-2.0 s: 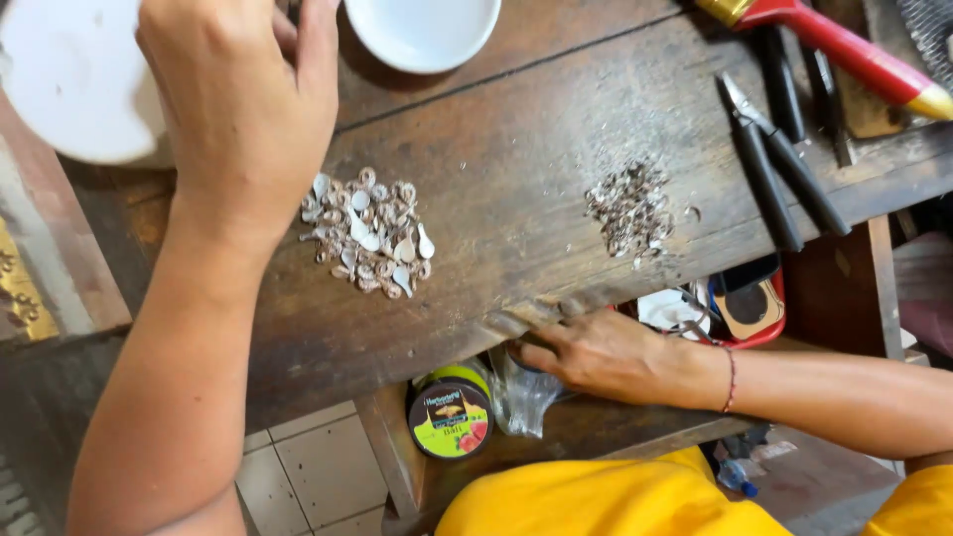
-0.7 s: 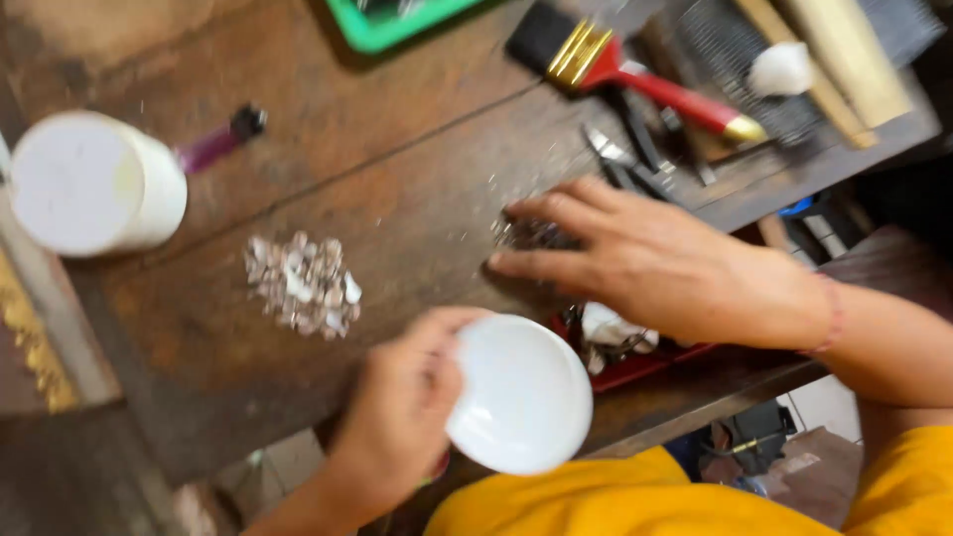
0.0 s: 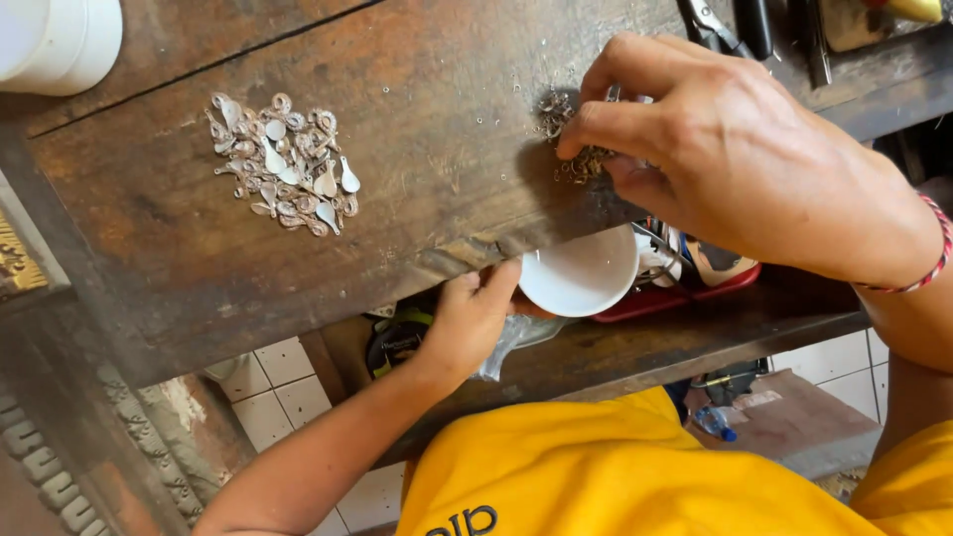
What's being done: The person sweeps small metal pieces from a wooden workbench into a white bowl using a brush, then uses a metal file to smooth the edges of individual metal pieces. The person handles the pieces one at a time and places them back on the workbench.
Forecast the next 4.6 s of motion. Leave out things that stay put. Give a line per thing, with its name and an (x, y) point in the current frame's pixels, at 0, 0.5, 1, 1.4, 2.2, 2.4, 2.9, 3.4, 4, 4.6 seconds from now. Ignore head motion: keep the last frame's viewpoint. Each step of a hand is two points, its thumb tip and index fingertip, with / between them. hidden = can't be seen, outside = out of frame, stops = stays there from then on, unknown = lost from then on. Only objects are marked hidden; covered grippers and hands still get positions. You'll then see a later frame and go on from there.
small white bowl: (578, 261) (567, 277) (565, 258) (572, 262) (578, 247) (576, 246) (576, 246) (572, 249) stops
red-handled paintbrush: (888, 4) (888, 4) (888, 4) outside (716, 56) (694, 95) (703, 229) (468, 4) (656, 110) (744, 241)
pile of tiny metal scraps: (578, 137) (586, 249) (554, 255) (560, 259) (571, 237) (569, 235) (569, 233) (571, 238) stops
left hand: (523, 265)/(544, 292) (525, 266)/(540, 295) (517, 266)/(523, 298) (520, 264)/(546, 269) (524, 250)/(526, 281) (522, 248)/(546, 269) (519, 249)/(545, 261) (514, 256)/(528, 260) (516, 254)/(544, 270) (511, 256)/(536, 259)
right hand: (623, 156)/(571, 147) (609, 285)/(565, 273) (590, 307)/(567, 280) outside (815, 118)/(728, 24) (777, 176)/(722, 72) (779, 332)/(739, 213) (582, 33)/outside (765, 166)/(677, 94) (798, 308)/(768, 227)

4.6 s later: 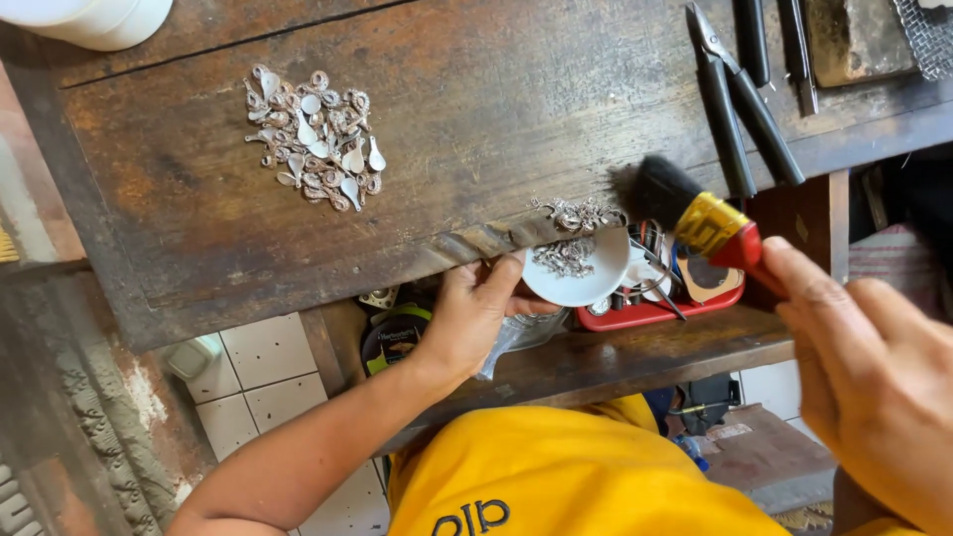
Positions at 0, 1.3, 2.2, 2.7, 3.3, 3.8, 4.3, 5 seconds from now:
small white bowl: (575, 262) (564, 263) (585, 252) (560, 264) (545, 273) (543, 272) (546, 277) (554, 275)
red-handled paintbrush: (744, 250) (685, 223) (648, 311) (740, 229) (630, 175) stops
black-handled cutting pliers: (736, 101) (736, 101) (736, 101) (736, 101) (765, 92) (769, 112) outside outside
pile of tiny metal scraps: (566, 255) (557, 254) (555, 256) (553, 258) (539, 267) (538, 267) (542, 269) (546, 268)
left hand: (521, 257)/(543, 262) (513, 256)/(535, 259) (510, 256)/(534, 268) (507, 256)/(527, 267) (493, 267)/(512, 274) (492, 269)/(510, 277) (497, 271)/(518, 279) (499, 270)/(521, 280)
right hand: (792, 313)/(768, 236) (729, 291)/(710, 210) (720, 370)/(684, 296) (794, 282)/(780, 217) (752, 159)/(805, 124) (777, 136)/(810, 113) (846, 25)/(895, 17) (684, 268)/(668, 185)

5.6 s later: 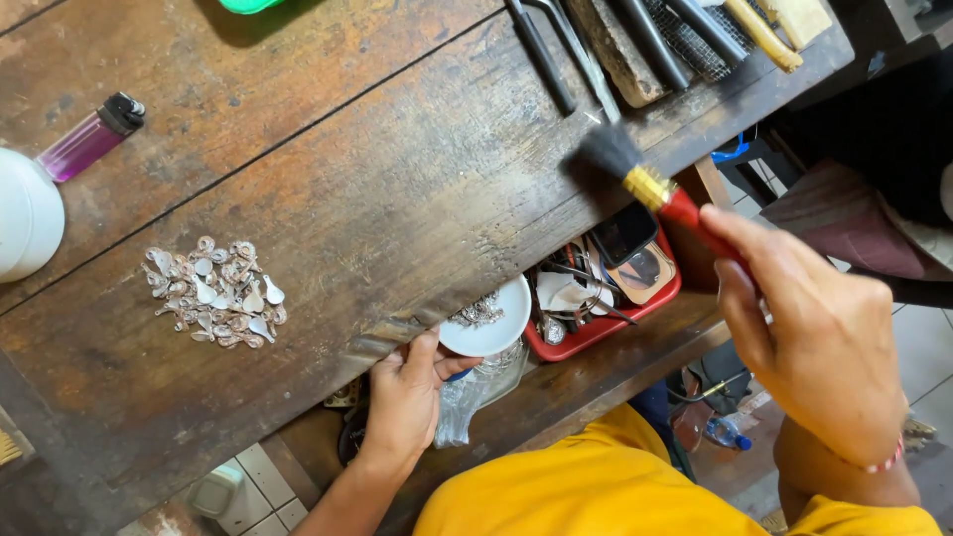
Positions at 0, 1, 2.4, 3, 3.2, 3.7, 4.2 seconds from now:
red-handled paintbrush: (685, 211) (611, 185) (562, 78) (634, 154) (581, 62) (710, 220) (628, 193)
right hand: (735, 264)/(715, 214) (645, 226)/(634, 174) (580, 114)/(630, 123) (669, 188)/(638, 139) (614, 104)/(582, 66) (739, 256)/(717, 215) (659, 245)/(631, 204)

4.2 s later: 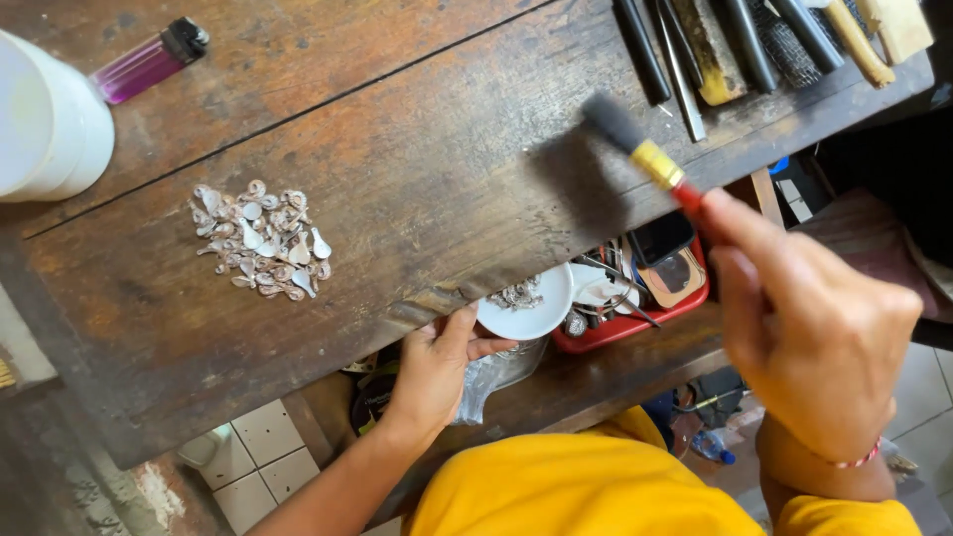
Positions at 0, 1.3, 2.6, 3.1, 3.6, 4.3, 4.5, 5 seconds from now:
small white bowl: (524, 299) (478, 318) (466, 316) (432, 371) (441, 391) (488, 329) (483, 331) (476, 333)
red-handled paintbrush: (688, 195) (659, 254) (606, 263) (572, 192) (569, 201) stops
pile of tiny metal scraps: (515, 295) (464, 317) (455, 315) (426, 379) (438, 390) (484, 327) (476, 331) (469, 330)
left hand: (472, 305)/(491, 305) (424, 328)/(439, 308) (415, 324)/(418, 307) (390, 387)/(395, 356) (398, 404)/(405, 365) (444, 337)/(442, 359) (440, 333)/(442, 346) (485, 335)/(497, 337)
right hand: (732, 251)/(711, 206) (707, 317)/(663, 271) (632, 292)/(569, 266) (594, 266)/(570, 245) (499, 346)/(463, 331) (561, 350)/(558, 320) (548, 321)/(550, 285) (537, 343)/(500, 304)

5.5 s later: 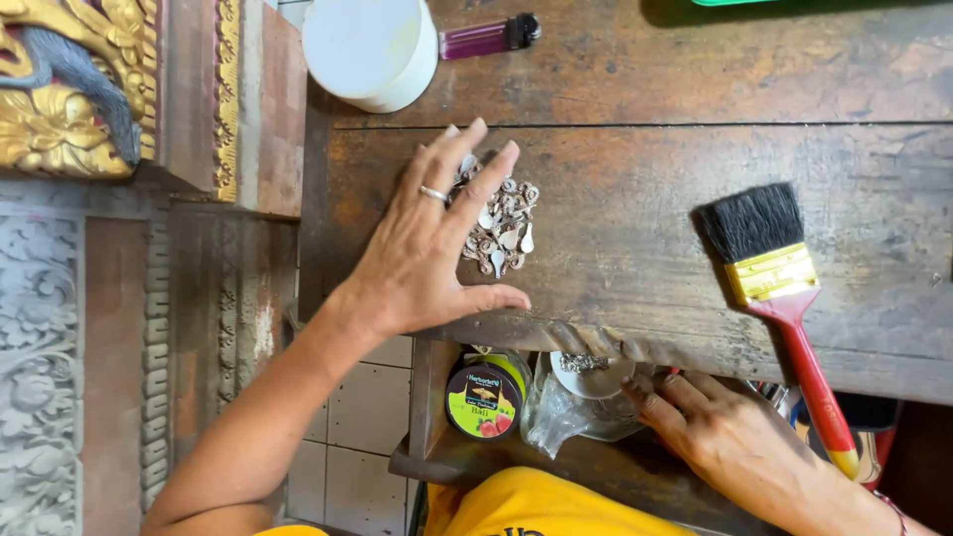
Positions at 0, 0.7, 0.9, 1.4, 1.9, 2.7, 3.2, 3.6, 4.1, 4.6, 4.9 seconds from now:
red-handled paintbrush: (785, 317) (791, 318) (855, 310) outside (683, 317) (725, 295) (567, 204) (675, 345) (677, 354) outside outside
pile of teardrop-shaped silver pieces: (494, 220) (698, 223) (803, 238) (771, 220) (771, 220) (771, 220) (771, 220) (771, 220) (771, 220) (806, 236) (774, 226)
left hand: (530, 297)/(507, 150) (728, 266)/(761, 214) (845, 276)/(886, 206) (395, 180)/(369, 121) (585, 421)/(595, 335) (265, 251)/(285, 176) (225, 250)/(293, 180) (425, 440)/(417, 317) (394, 268)/(342, 195) (849, 328)/(914, 253) (815, 248)/(817, 240)
right hand: (669, 419)/(630, 387) (767, 393)/(811, 338) (870, 370)/(857, 304) outside (721, 377)/(659, 281) (736, 323)/(684, 255) (593, 231)/(544, 183) (742, 400)/(644, 329) (713, 411)/(678, 348) outside outside

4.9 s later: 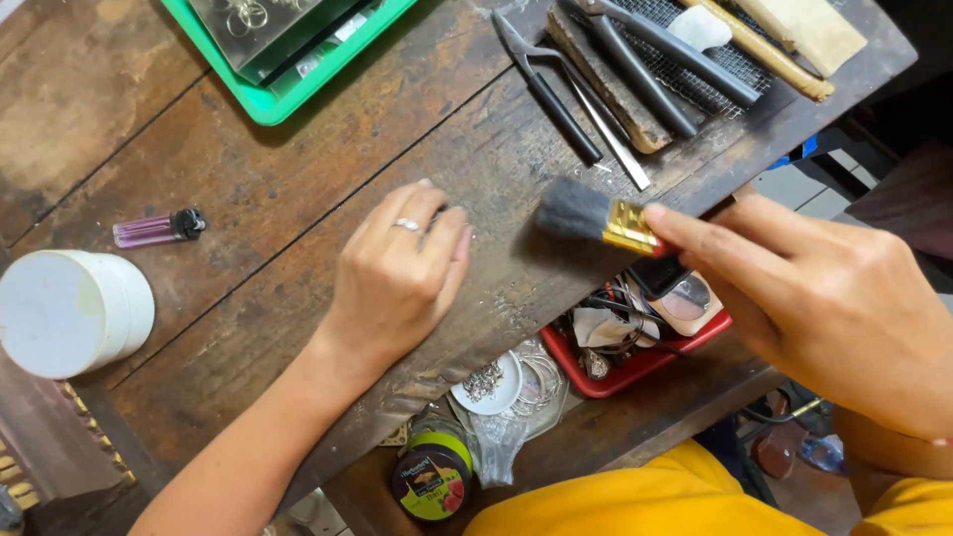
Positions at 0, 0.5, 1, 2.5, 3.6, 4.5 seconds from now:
red-handled paintbrush: (667, 234) (682, 243) (614, 247) (629, 375) (576, 160) (576, 160)
pile of teardrop-shaped silver pieces: (459, 213) (416, 228) (407, 229) (386, 220) stops
metal file with wooden handle: (752, 39) (752, 39) (752, 39) (752, 39) outside outside
left hand: (466, 222)/(460, 217) (443, 234)/(433, 214) (435, 247)/(421, 217) (443, 247)/(438, 243) (442, 253)/(435, 243) (418, 241)/(424, 248)
right hand: (714, 256)/(659, 216) (687, 264)/(649, 215) (631, 275)/(583, 240) (684, 394)/(599, 355) (693, 1)/(653, 21) outside

